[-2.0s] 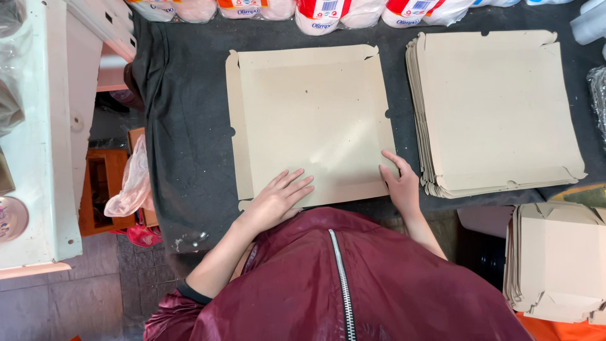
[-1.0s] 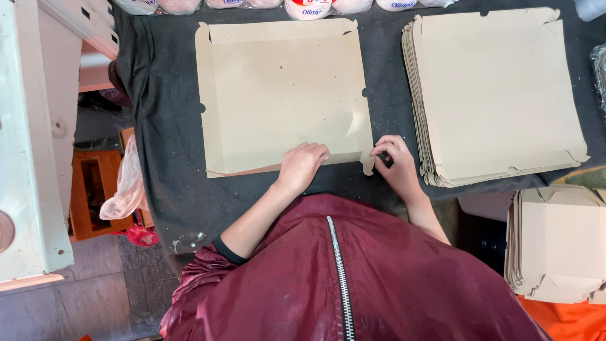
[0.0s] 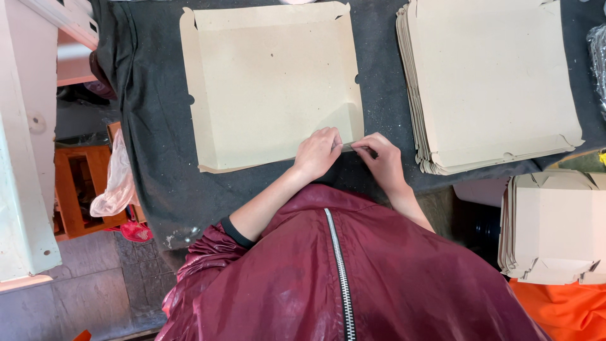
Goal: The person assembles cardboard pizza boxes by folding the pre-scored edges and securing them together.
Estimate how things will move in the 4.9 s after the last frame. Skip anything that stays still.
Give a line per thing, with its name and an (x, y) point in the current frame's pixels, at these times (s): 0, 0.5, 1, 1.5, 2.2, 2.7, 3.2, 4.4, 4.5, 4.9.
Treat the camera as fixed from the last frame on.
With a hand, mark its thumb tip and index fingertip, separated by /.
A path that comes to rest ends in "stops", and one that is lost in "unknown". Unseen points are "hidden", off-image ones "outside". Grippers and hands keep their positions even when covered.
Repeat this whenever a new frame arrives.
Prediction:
cardboard pizza box tray: (275, 85) (274, 85) (272, 88) (255, 121) (250, 80) (250, 81) (251, 81) (246, 78) stops
left hand: (340, 146)/(337, 148) (336, 151)/(335, 150) (180, 122)/(195, 110) (211, 183)/(206, 179) (314, 145)/(307, 140) (328, 138)/(324, 142) (325, 140)/(319, 138) (291, 147)/(290, 149) (289, 149)/(288, 151) (166, 154)/(182, 137)
right hand: (355, 149)/(354, 146) (352, 149)/(361, 150) (360, 131)/(361, 110) (362, 109)/(351, 103) (345, 110)/(342, 88) (349, 134)/(346, 131) (347, 140)/(346, 136) (335, 138)/(338, 138) (336, 139)/(340, 139) (333, 121)/(341, 93)

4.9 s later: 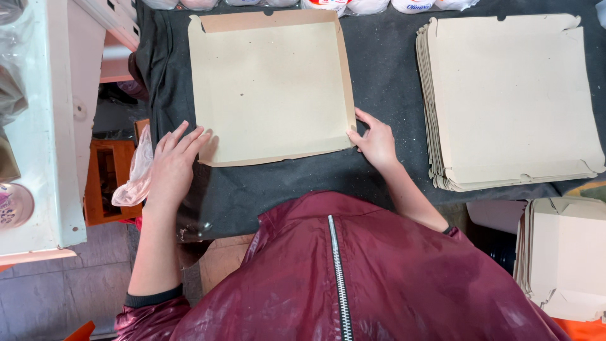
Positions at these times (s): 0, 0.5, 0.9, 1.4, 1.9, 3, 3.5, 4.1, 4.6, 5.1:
cardboard pizza box tray: (272, 87) (255, 120) (271, 80) (278, 79) (290, 87) (290, 87) (284, 96) (265, 102) (293, 81) (292, 82)
left hand: (192, 151)/(208, 137) (227, 186)/(225, 182) (281, 146)/(276, 150) (317, 147)/(310, 149) (343, 140)/(342, 145) (350, 142)/(349, 147) (218, 156)/(237, 149) (249, 167)/(244, 162) (327, 142)/(320, 145) (347, 145)/(343, 149)
right hand: (351, 132)/(361, 106) (354, 109)/(347, 92) (376, 137)/(350, 124) (347, 150)/(348, 147) (373, 145)/(378, 143) (362, 146)/(366, 145) (368, 138)/(364, 124) (366, 107)/(360, 98) (374, 155)/(372, 143) (370, 155)/(366, 146)

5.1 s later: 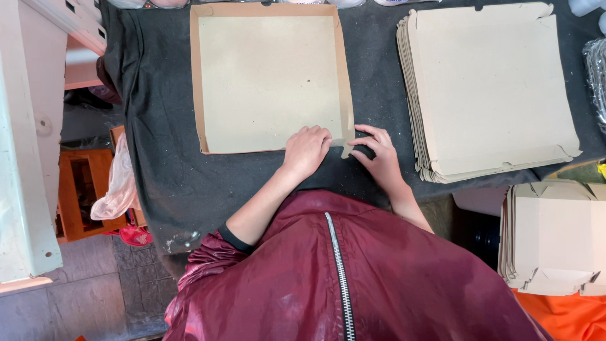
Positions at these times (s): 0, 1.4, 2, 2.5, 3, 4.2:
cardboard pizza box tray: (271, 79) (269, 78) (291, 87) (247, 94) (208, 89) (323, 101)
left hand: (331, 140)/(327, 145) (227, 121)/(218, 105) (218, 154)/(205, 126) (176, 158)/(176, 136) (135, 155)/(139, 138) (289, 200)/(283, 174)
right hand: (355, 150)/(350, 141) (342, 131)/(354, 113) (376, 142)/(374, 121) (337, 146)/(336, 126) (300, 132)/(299, 109) (400, 138)/(397, 114)

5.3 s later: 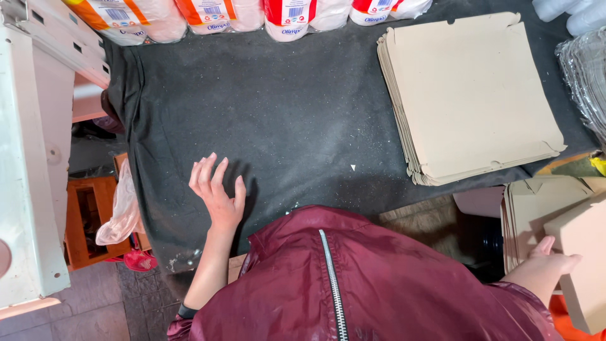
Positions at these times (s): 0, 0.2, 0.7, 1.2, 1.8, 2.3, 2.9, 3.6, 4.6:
cardboard pizza box tray: (585, 256) (572, 263) stops
cardboard pizza box blank: hidden hidden hidden hidden hidden hidden hidden (354, 116) (271, 135)
flat cardboard pizza box blank: (472, 95) (472, 95) (472, 95) (472, 95) (440, 103) (389, 115) (385, 115) (437, 96) (478, 95)
left hand: (239, 176)/(226, 160) (241, 177)/(229, 161) (249, 178)/(242, 163) (266, 172)/(261, 156) (292, 163)/(293, 147) (324, 158)/(329, 153) (323, 159)/(330, 155) (299, 154)/(290, 123) (193, 186)/(203, 166)
right hand: (587, 233)/(592, 247) (568, 211)/(577, 218) (409, 137)/(426, 115) (407, 149)/(427, 127) (396, 150)/(396, 151) (324, 166)/(335, 156) (327, 166)/(344, 161) (419, 148)/(428, 150) (362, 153)/(362, 147)

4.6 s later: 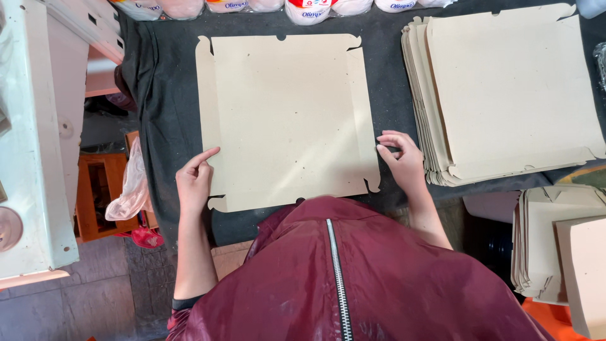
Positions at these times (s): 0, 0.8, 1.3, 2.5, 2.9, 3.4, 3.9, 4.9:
cardboard pizza box blank: (287, 121) (272, 107) (271, 101) (271, 99) stops
left hand: (205, 169)/(216, 149) (213, 148)/(207, 131) (330, 162)/(322, 163) (322, 153)/(323, 153) (322, 152)/(322, 153) (323, 153)/(321, 154) (322, 155)/(323, 158) (204, 162)/(214, 152)
right hand: (380, 147)/(380, 140) (358, 135)/(355, 128) (364, 133)/(360, 124) (357, 152)/(365, 151) (352, 153)/(351, 149) (348, 152)/(353, 149) (345, 155)/(351, 149) (350, 149)/(348, 131)

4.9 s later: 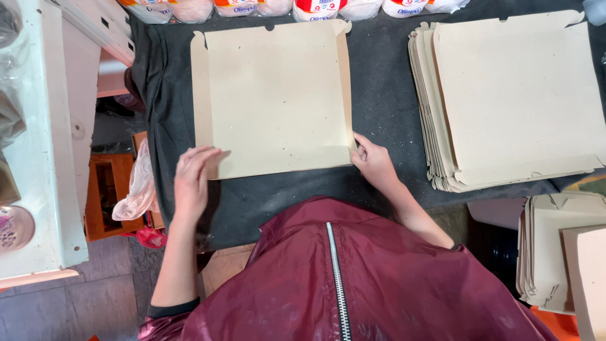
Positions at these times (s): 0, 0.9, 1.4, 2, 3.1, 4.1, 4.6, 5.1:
cardboard pizza box blank: (274, 100) (256, 109) (276, 96) (277, 99) (275, 98) (276, 98) (276, 98) (279, 108)
left hand: (211, 163)/(222, 153) (283, 189)/(283, 189) (335, 153)/(333, 158) (341, 158)/(340, 158) (341, 152)/(343, 152) (342, 152)/(344, 153) (342, 156)/(337, 157) (185, 159)/(201, 152)
right hand: (355, 152)/(354, 134) (348, 120)/(347, 105) (366, 160)/(352, 144) (360, 153)/(364, 150) (353, 151)/(361, 150) (355, 153)/(356, 147) (357, 154)/(359, 153) (374, 149)/(376, 148)

